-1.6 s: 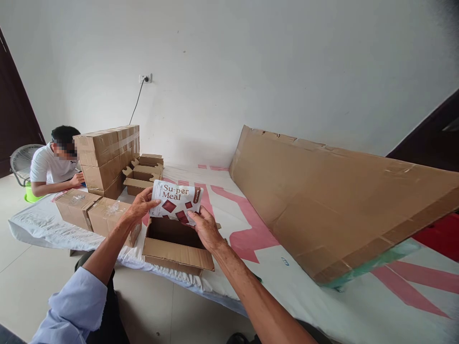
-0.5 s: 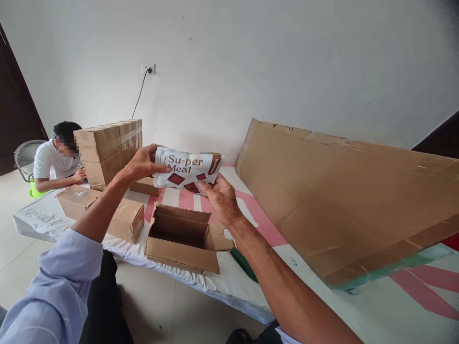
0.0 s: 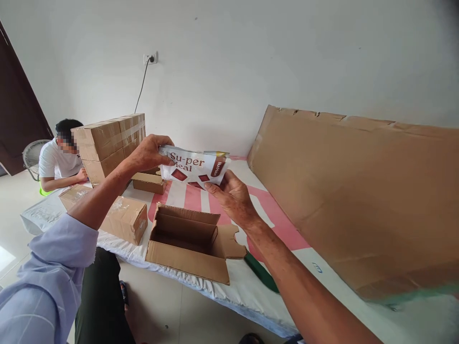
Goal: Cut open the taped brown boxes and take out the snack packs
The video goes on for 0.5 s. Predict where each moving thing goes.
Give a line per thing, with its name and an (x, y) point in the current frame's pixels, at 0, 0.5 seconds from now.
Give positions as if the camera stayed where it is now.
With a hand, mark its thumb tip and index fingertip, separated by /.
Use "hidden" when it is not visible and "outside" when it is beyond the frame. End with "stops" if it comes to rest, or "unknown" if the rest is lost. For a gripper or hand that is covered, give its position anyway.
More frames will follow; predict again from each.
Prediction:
white Super Meal snack pack: (194, 167) (155, 183)
left hand: (171, 165)/(172, 156) (146, 182)/(142, 176)
right hand: (203, 182)/(206, 172) (249, 218)/(249, 214)

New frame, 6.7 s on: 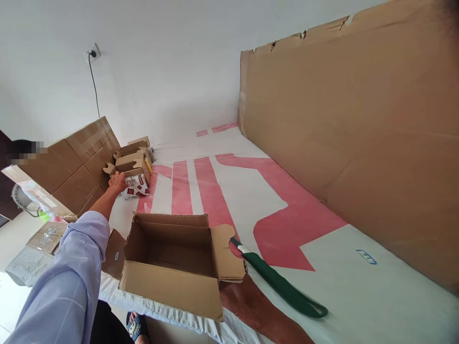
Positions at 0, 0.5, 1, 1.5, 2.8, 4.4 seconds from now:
open brown cardboard box: (176, 258) (189, 237) (177, 223) (129, 192) (124, 192) (124, 192)
taped brown cardboard box: (113, 253) (113, 253) (113, 253) (113, 253) (113, 253) (138, 302)
left hand: (129, 185)/(127, 177) (170, 240)/(175, 217) (165, 241)/(165, 238) (129, 202)/(129, 197) (97, 217)/(96, 218) (115, 266)/(120, 249)

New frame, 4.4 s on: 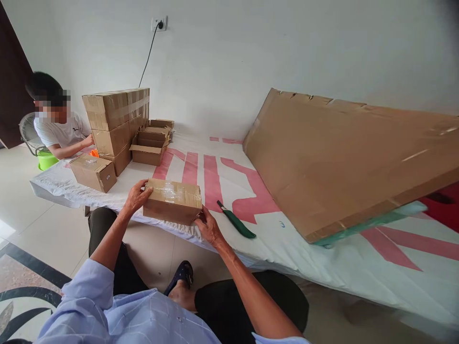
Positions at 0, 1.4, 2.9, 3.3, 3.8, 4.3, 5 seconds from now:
taped brown cardboard box: (172, 202) (191, 211) (186, 206) (179, 199) (182, 202) stops
green-handled knife: (236, 222) hidden (217, 186) (210, 190) (206, 186) (187, 184) (182, 179)
left hand: (150, 188)/(151, 182) (158, 197)/(158, 195) (153, 198)/(155, 193) (150, 197)/(151, 194) (157, 197)/(162, 190) (157, 201)/(164, 188) (156, 199)/(166, 188)
right hand: (194, 219)/(190, 204) (202, 224)/(191, 218) (216, 190)/(215, 194) (209, 196)/(208, 200) (213, 187)/(210, 195) (192, 181)/(193, 190) (186, 177)/(194, 187)

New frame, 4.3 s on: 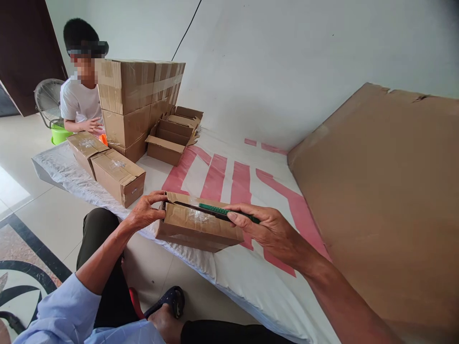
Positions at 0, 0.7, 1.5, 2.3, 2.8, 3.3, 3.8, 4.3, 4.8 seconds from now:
green-handled knife: (215, 211) (208, 201) hidden (232, 207) (216, 204) (222, 204) (217, 203) (217, 206) (217, 208)
left hand: (164, 217)/(177, 202) (164, 216)/(180, 202) (168, 214)/(183, 203) (167, 213)/(184, 203) (168, 215)/(182, 205) (168, 215)/(185, 205) stops
right hand: (226, 212)/(220, 218) (217, 201)/(224, 216) unknown

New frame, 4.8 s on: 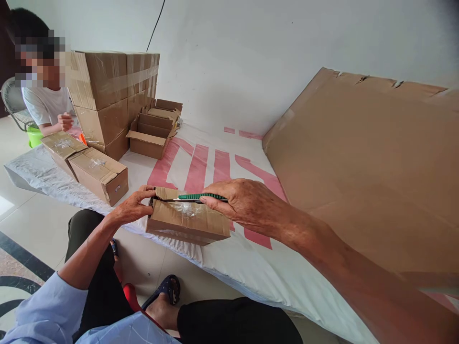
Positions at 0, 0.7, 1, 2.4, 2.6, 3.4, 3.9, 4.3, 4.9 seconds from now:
green-handled knife: (194, 198) (204, 207) (194, 209) (210, 212) (230, 215) hidden hidden (280, 250) hidden
left hand: (150, 212)/(169, 197) (149, 219)/(166, 204) (150, 219)/(167, 205) (153, 217)/(172, 201) (153, 217)/(173, 202) (159, 212)/(170, 193) (164, 233)/(166, 183) (156, 230)/(165, 185) (157, 234)/(165, 186)
right hand: (199, 196)/(208, 209) (215, 209)/(202, 210) (203, 211)/(194, 209) (222, 213)/(217, 218) (233, 214)/(225, 220) unknown

